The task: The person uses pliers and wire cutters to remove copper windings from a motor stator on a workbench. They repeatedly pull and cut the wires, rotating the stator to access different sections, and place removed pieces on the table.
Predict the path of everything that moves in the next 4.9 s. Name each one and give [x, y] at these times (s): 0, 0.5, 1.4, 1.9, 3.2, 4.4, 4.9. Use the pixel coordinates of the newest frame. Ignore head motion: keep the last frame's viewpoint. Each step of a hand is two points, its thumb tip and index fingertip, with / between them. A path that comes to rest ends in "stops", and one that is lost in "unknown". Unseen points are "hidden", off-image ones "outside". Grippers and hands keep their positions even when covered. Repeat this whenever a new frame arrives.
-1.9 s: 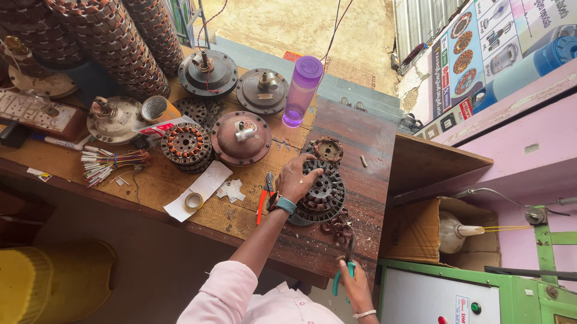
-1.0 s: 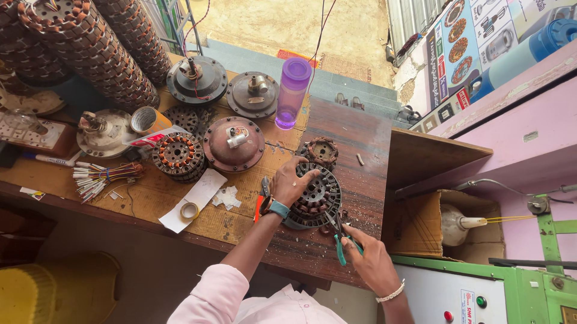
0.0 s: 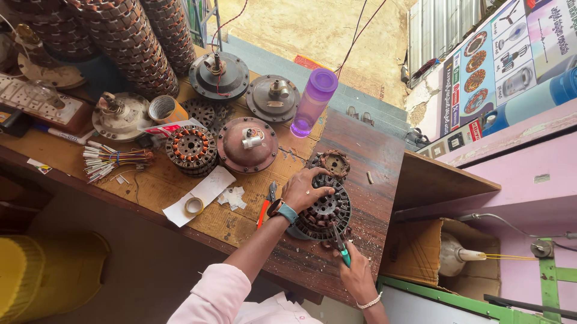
teal-handled pliers: [342, 248] [337, 245] [358, 257] [340, 251] [324, 258] [343, 258] [347, 258]
left hand: [333, 191]/[327, 173] [331, 187]/[323, 171] [315, 181]/[310, 170] [329, 190]/[320, 171] [328, 191]/[322, 172] [324, 186]/[317, 171] [312, 182]/[307, 170]
right hand: [340, 257]/[340, 254] [329, 248]/[331, 250] [361, 258]/[368, 245] [343, 256]/[344, 243] [314, 256]/[307, 258] [330, 257]/[331, 251] [349, 257]/[352, 250]

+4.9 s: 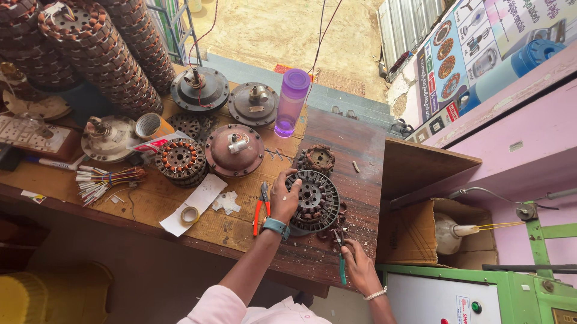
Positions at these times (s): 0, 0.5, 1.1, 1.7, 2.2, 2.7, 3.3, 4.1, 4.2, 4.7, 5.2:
teal-handled pliers: [343, 249] [332, 241] [328, 240] [326, 246] [326, 237] [325, 240] [339, 250] [327, 235] [327, 236] [322, 245] [322, 240]
left hand: [300, 179]/[294, 169] [314, 176]/[306, 166] [316, 186]/[312, 170] [316, 184]/[308, 169] [315, 182]/[305, 167] [313, 180]/[303, 166] [306, 179]/[298, 168] [313, 184]/[303, 165] [314, 184]/[306, 166] [313, 186]/[305, 167] [312, 185]/[291, 154]
right hand: [344, 248]/[347, 241] [334, 238]/[335, 224] [327, 246]/[330, 234] [315, 252]/[309, 252] [320, 239]/[323, 232] [320, 243]/[320, 238] [332, 251]/[340, 259] [331, 235]/[333, 225] [329, 237]/[331, 225] [312, 251]/[314, 240] [321, 244]/[324, 241]

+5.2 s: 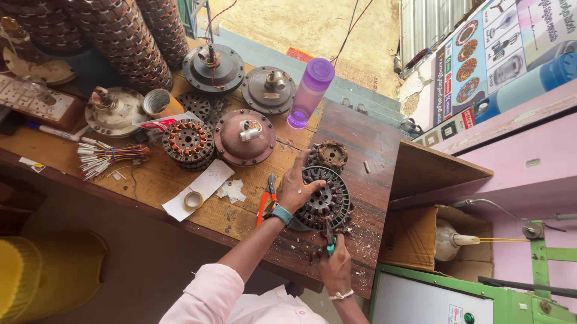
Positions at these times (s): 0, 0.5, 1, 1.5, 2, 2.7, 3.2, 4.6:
teal-handled pliers: [330, 239] [330, 246] [347, 258] [341, 267] [330, 249] [333, 241] [334, 244] [340, 247]
left hand: [327, 183]/[308, 148] [327, 180]/[316, 164] [324, 178]/[315, 164] [324, 180]/[315, 166] [323, 180]/[314, 166] [321, 176]/[312, 163] [320, 174]/[313, 164] [265, 203]/[258, 184]
right hand: [329, 244]/[332, 241] [327, 246]/[320, 241] [339, 262]/[339, 258] [346, 268]/[347, 258] [336, 260]/[330, 244] [334, 247]/[341, 236] [329, 252]/[335, 237] [341, 249]/[337, 244]

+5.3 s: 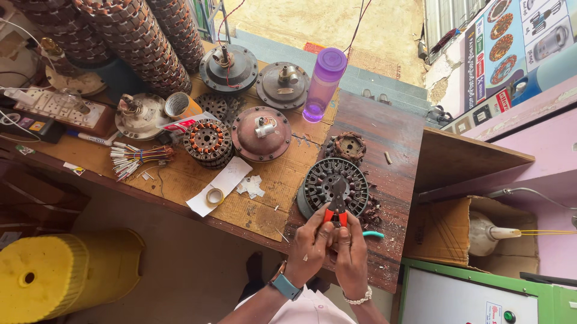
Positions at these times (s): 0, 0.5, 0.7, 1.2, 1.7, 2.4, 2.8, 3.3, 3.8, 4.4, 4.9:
orange-handled wire cutters: [336, 209] [348, 225] [343, 234] [340, 221] [337, 223] [338, 224] [339, 223] [331, 226] [352, 229] [362, 256] [353, 236]
left hand: [330, 220]/[330, 200] [338, 196]/[334, 186] [329, 159]/[323, 153] [336, 170]/[336, 154] [326, 173]/[312, 160] [329, 273]/[316, 276] [339, 287]/[335, 289] [309, 228]/[315, 234] [319, 188]/[316, 184] [332, 214]/[366, 172] [364, 174]/[372, 144]
right hand: [343, 228]/[341, 212] [371, 244]/[364, 227] [365, 249]/[360, 233] [359, 241]/[351, 230] [358, 240]/[350, 232] [356, 237]/[351, 228] [348, 239]/[326, 240] [332, 245]/[321, 246] [357, 240]/[362, 230] [360, 263]/[353, 249] [371, 255]/[367, 235]

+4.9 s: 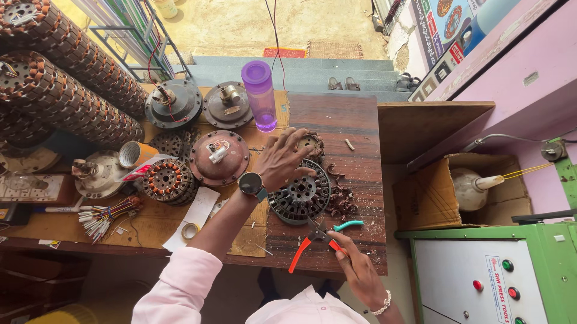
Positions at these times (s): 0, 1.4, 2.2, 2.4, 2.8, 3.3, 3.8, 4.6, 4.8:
orange-handled wire cutters: [317, 238] [313, 230] [309, 220] [314, 227] [309, 222] [306, 230] [303, 228] [320, 225] [324, 223]
left hand: [314, 175]/[313, 145] [319, 185]/[325, 173] [317, 189]/[328, 178] [326, 187]/[339, 182] [329, 194]/[331, 189] [287, 279]/[283, 276] [298, 293]/[298, 287] [296, 171]/[298, 160] [301, 179]/[303, 169]
right hand: [340, 252]/[334, 232] [330, 237]/[332, 234] [327, 234]/[323, 226] [331, 239]/[325, 234] [332, 231]/[324, 233] [329, 238]/[322, 237] [308, 242]/[294, 254] [315, 243]/[317, 246] [320, 232]/[330, 228]

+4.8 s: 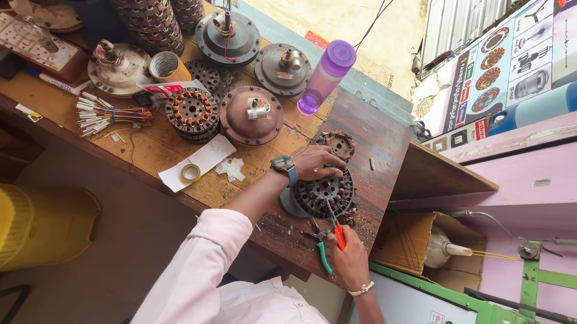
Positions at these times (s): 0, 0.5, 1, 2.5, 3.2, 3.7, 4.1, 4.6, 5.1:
orange-handled wire cutters: [337, 228] [411, 233] [381, 223] [322, 232] [321, 233] [322, 231] [325, 233] [336, 229] [370, 255]
left hand: [340, 177]/[344, 168] [372, 211]/[376, 204] [356, 236]/[374, 212] [328, 169]/[334, 170] [291, 278]/[281, 274] [305, 313]/[329, 292] [269, 214]/[275, 215] [301, 186]/[300, 181] [327, 214]/[347, 158]
right hand: [331, 234]/[340, 234] [424, 245]/[399, 226] [377, 231]/[367, 225] [336, 242]/[338, 231] [342, 249]/[338, 236] [330, 240]/[308, 248] [320, 245]/[311, 248] [331, 238]/[335, 238] [350, 271]/[364, 235]

